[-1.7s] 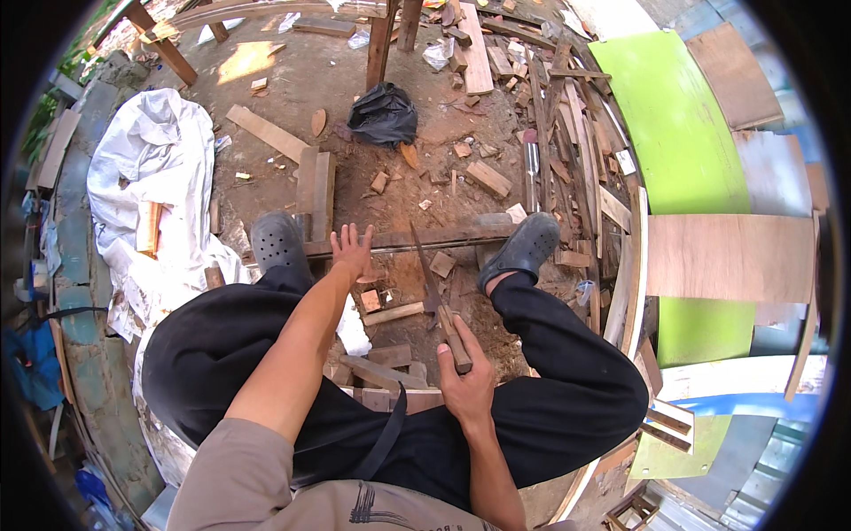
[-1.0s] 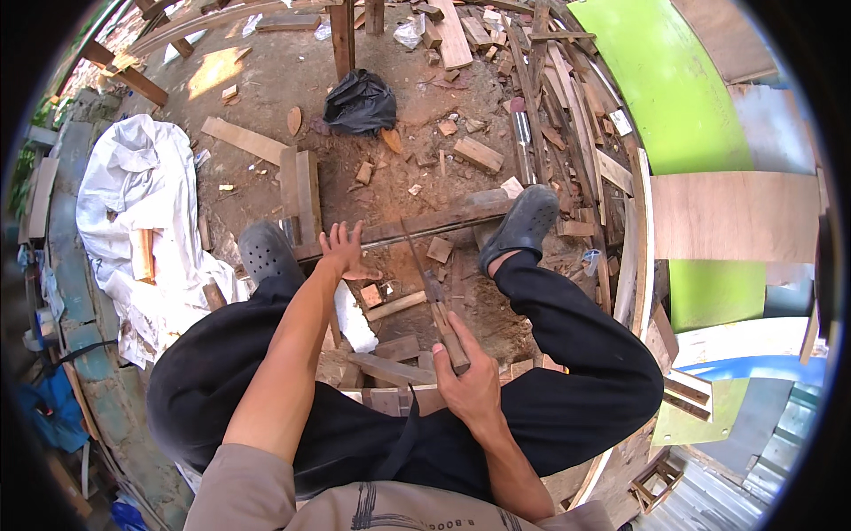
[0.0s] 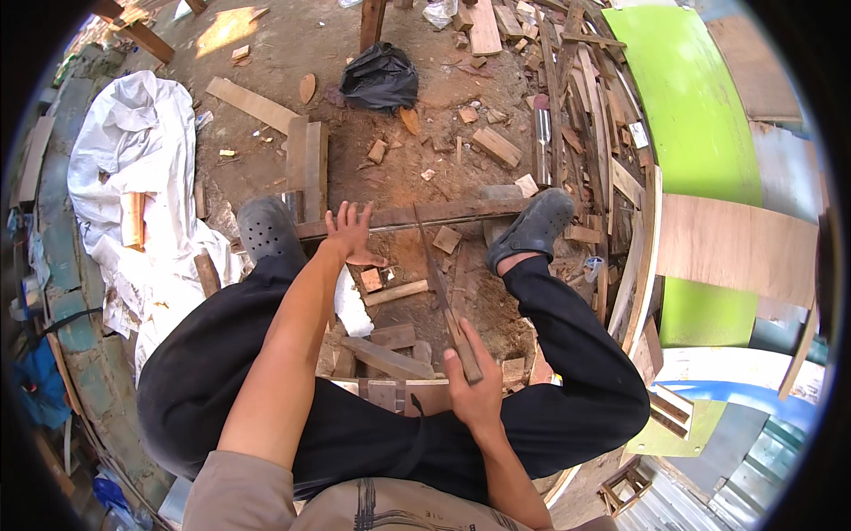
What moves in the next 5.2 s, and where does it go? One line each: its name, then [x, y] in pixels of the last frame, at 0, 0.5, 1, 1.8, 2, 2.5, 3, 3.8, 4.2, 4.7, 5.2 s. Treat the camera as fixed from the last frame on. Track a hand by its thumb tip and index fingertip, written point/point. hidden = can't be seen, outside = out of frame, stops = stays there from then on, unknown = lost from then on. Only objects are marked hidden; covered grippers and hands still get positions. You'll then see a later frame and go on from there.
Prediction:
hand saw with wooden handle: [441, 295] [442, 294] [444, 291] [427, 235] [440, 291] [445, 298] [442, 288] [425, 219] [427, 221] stops
right hand: [447, 343]/[461, 311] [447, 343]/[460, 312] [449, 337]/[461, 305] [434, 284]/[448, 259] [443, 343]/[457, 311] [445, 356]/[462, 326] [442, 342]/[458, 311] [422, 259]/[437, 231] [425, 262]/[441, 237] stops

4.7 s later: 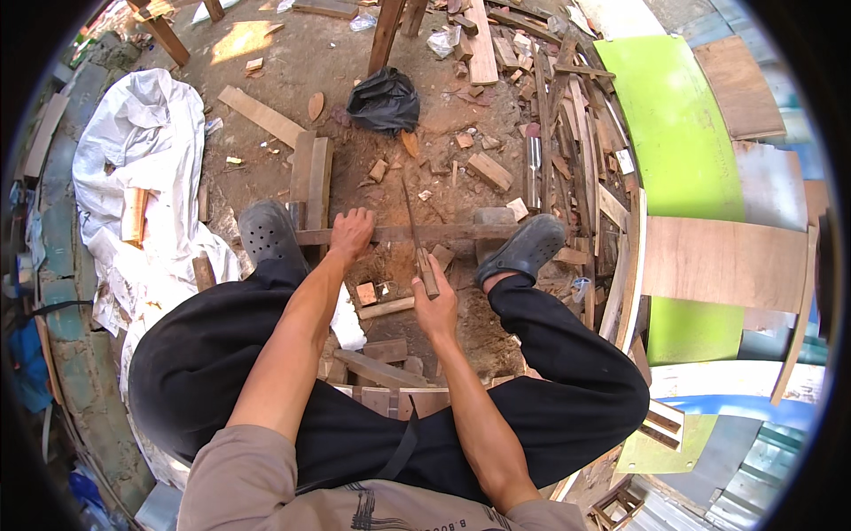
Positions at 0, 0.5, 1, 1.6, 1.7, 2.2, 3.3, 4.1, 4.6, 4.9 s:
hand saw with wooden handle: [416, 242] [420, 238] [422, 240] [422, 240] [418, 242] [436, 262] [422, 239] [424, 244] [424, 230] [441, 302]
right hand: [417, 279]/[431, 255] [419, 276]/[433, 253] [420, 281]/[435, 259] [423, 281]/[435, 257] [421, 282]/[435, 258] [434, 304]/[447, 277] [421, 285]/[436, 261] [424, 286]/[440, 261] [419, 278]/[436, 257] [444, 352]/[460, 321]

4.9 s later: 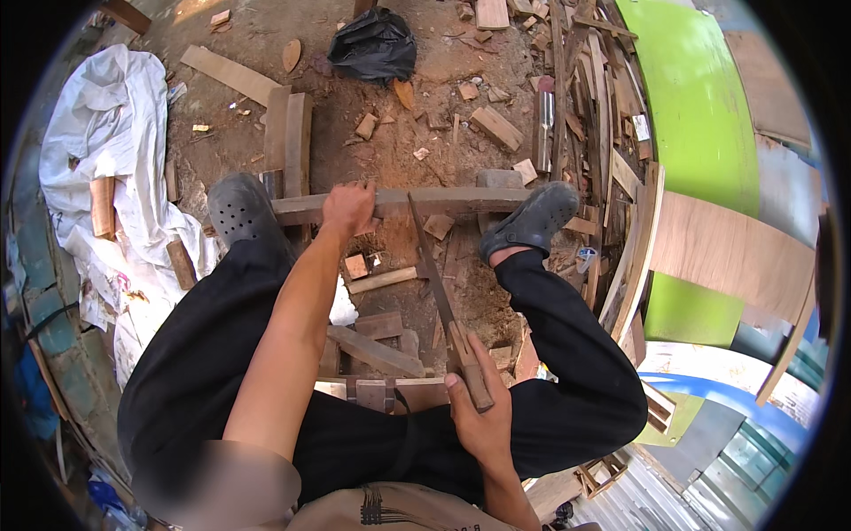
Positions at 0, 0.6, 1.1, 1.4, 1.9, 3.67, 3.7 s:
hand saw with wooden handle: [443, 300] [446, 290] [447, 296] [441, 300] [441, 300] [426, 221] [424, 218]
right hand: [446, 359]/[463, 320] [445, 359]/[475, 309] [444, 356]/[467, 315] [442, 354]/[461, 315] [445, 357]/[461, 320] [431, 295]/[446, 262] [426, 279]/[440, 247]

